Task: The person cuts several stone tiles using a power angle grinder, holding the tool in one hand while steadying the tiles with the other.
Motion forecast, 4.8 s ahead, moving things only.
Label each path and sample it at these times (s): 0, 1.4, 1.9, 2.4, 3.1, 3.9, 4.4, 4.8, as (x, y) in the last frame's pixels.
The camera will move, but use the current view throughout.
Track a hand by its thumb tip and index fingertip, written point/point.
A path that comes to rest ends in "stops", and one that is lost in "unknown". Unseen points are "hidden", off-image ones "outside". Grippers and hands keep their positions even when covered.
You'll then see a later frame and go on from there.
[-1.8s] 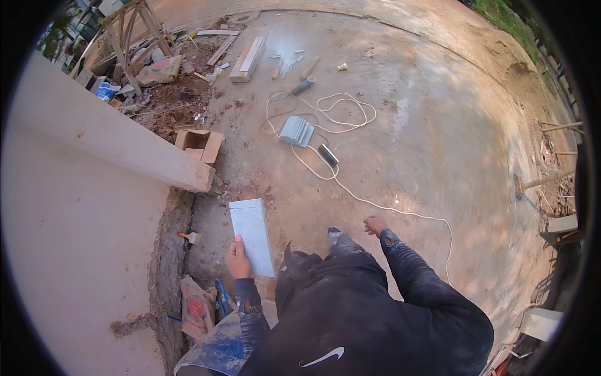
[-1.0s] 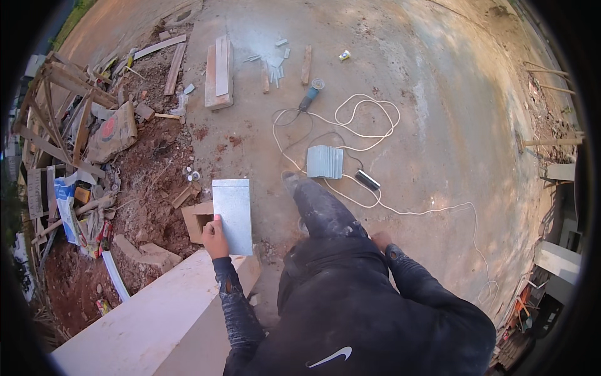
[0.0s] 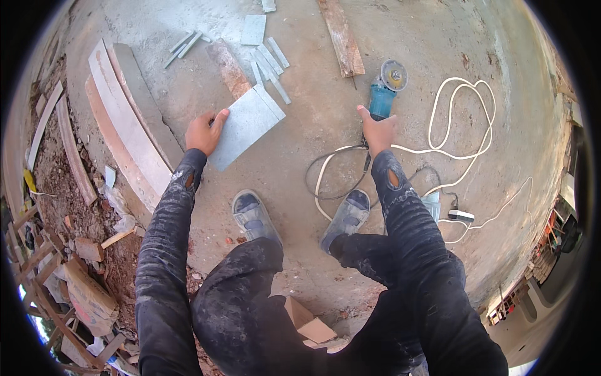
pale blue-green stone tile with marked line: (246, 126) (237, 122) (237, 117) (236, 91) (225, 86) (219, 86) stops
teal corded angle grinder: (382, 100) (314, 87) (317, 90) (306, 91) (271, 92) (235, 66) stops
left hand: (226, 112)/(215, 126) (297, 150)/(296, 156) (246, 139)/(215, 118) (222, 114)/(200, 80) (220, 97)/(204, 88) (213, 87)/(207, 89) stops
right hand: (359, 110)/(396, 114) (291, 120)/(298, 107) (298, 119)/(304, 112) (292, 125)/(296, 116) (269, 126)/(275, 108) (236, 99)/(254, 84) stops

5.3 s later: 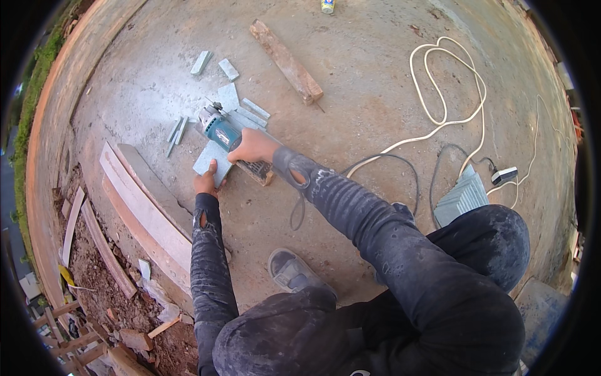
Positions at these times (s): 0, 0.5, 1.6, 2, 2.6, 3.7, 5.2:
teal corded angle grinder: (225, 135) (229, 138) (245, 150) (253, 157) (259, 159) (233, 138) (229, 136)
right hand: (233, 160)/(247, 144) (239, 164)/(253, 146) (256, 177)/(264, 160) (265, 183)/(274, 164) (272, 187)/(278, 166) (244, 164)/(255, 151) (240, 162)/(251, 150)

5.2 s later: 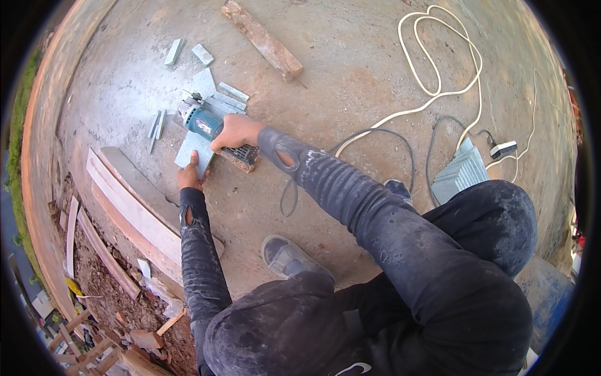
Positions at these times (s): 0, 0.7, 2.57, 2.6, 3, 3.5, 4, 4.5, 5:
teal corded angle grinder: (207, 125) (208, 127) (217, 133) (218, 132) (222, 133) (224, 134) (227, 137) (230, 138) (232, 140)
right hand: (220, 151)/(232, 136) (223, 152)/(235, 140) (233, 157)/(243, 148) (234, 157)/(243, 148) (236, 159)/(245, 147) (238, 159)/(247, 149) (242, 162)/(249, 151) (246, 165)/(253, 150) (249, 168)/(255, 148)

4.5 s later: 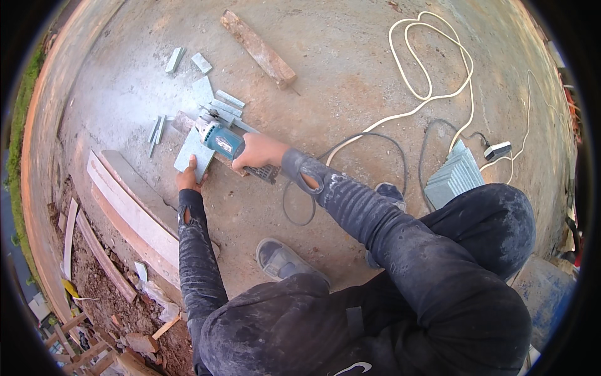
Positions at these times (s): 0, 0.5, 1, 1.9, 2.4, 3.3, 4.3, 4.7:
pale blue-green stone tile with marked line: (195, 149) (195, 148) (194, 148) (196, 148) (196, 147) (159, 237) (156, 244) (156, 244)
teal corded angle grinder: (226, 143) (228, 145) (229, 146) (235, 150) (234, 151) (256, 111) (244, 114) (285, 59)
left hand: (193, 154)/(192, 162) (193, 154)/(191, 161) (192, 155)/(189, 162) (192, 155)/(191, 162) (193, 156)/(191, 162) (153, 257)/(152, 252) (226, 228)/(226, 234) (390, 223)/(399, 203)
right hand: (241, 169)/(248, 155) (244, 171)/(250, 153) (244, 173)/(250, 155) (248, 174)/(253, 155) (247, 175)/(251, 157) (262, 135)/(265, 126) (253, 147)/(262, 127) (281, 99)/(294, 88)

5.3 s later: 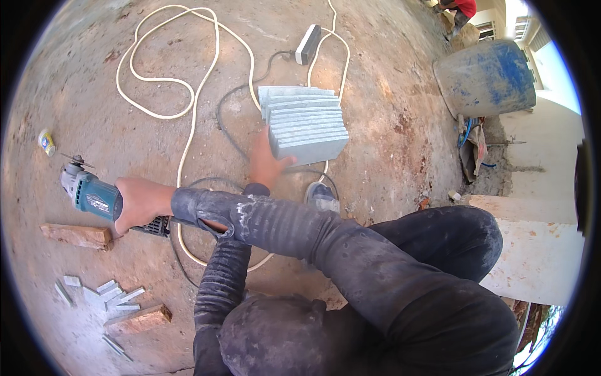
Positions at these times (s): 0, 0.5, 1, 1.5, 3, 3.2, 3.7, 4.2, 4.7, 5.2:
teal corded angle grinder: (103, 200) (105, 195) (115, 165) (98, 150) (81, 223) (82, 229) (83, 226) (100, 261) stops
stack of pale blue-green stone tiles: (308, 138) (317, 147) (329, 153) (301, 194) (226, 336) (227, 340) (224, 345) (222, 356) stops
pale blue-green stone tile: hidden hidden hidden hidden (229, 326) (229, 327) (224, 326) (223, 336) (225, 344) (195, 368)
left hand: (293, 159)/(269, 126) (298, 167)/(280, 136) (304, 167)/(298, 153) (309, 206)/(275, 175) (254, 341)/(248, 332) (250, 341)/(248, 331) (241, 349)/(258, 334) (246, 338)/(232, 355) (226, 359)/(230, 351) (194, 364)/(197, 357)
right hand: (123, 232)/(125, 199) (128, 227)/(130, 195) (136, 198)/(136, 183) (117, 176)/(122, 162) (100, 236)/(106, 221) (104, 240)/(111, 226) (109, 234)/(114, 221) (120, 272)/(124, 256) stops

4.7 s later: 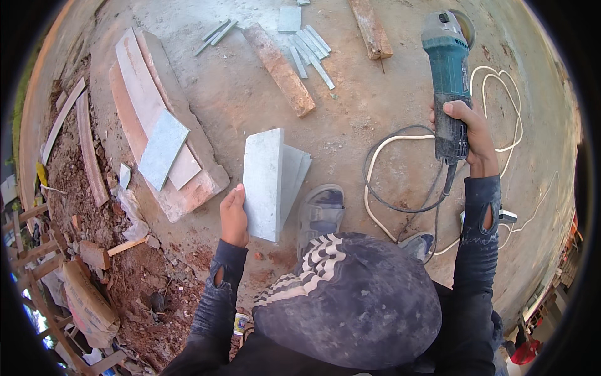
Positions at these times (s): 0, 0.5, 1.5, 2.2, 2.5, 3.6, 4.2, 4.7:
teal corded angle grinder: (451, 80) (451, 78) (435, 73) (335, 84) (280, 109) (281, 126) (266, 103) (274, 104)
pale blue-green stone tile: (264, 184) (236, 146) (278, 83) (273, 79) (279, 76) stops
left hand: (238, 185)/(252, 190) (239, 145)/(263, 152) (258, 88)/(262, 97) (280, 115)/(277, 116) (274, 118)/(274, 112) (269, 112)/(271, 103) (263, 119)/(265, 109) (271, 125)/(276, 119)
right hand: (447, 105)/(437, 100) (449, 103)/(437, 99) (433, 105)/(428, 97) (340, 121)/(339, 110) (290, 144)/(300, 124) (287, 163)/(300, 144) (270, 141)/(283, 130) (283, 140)/(293, 126)

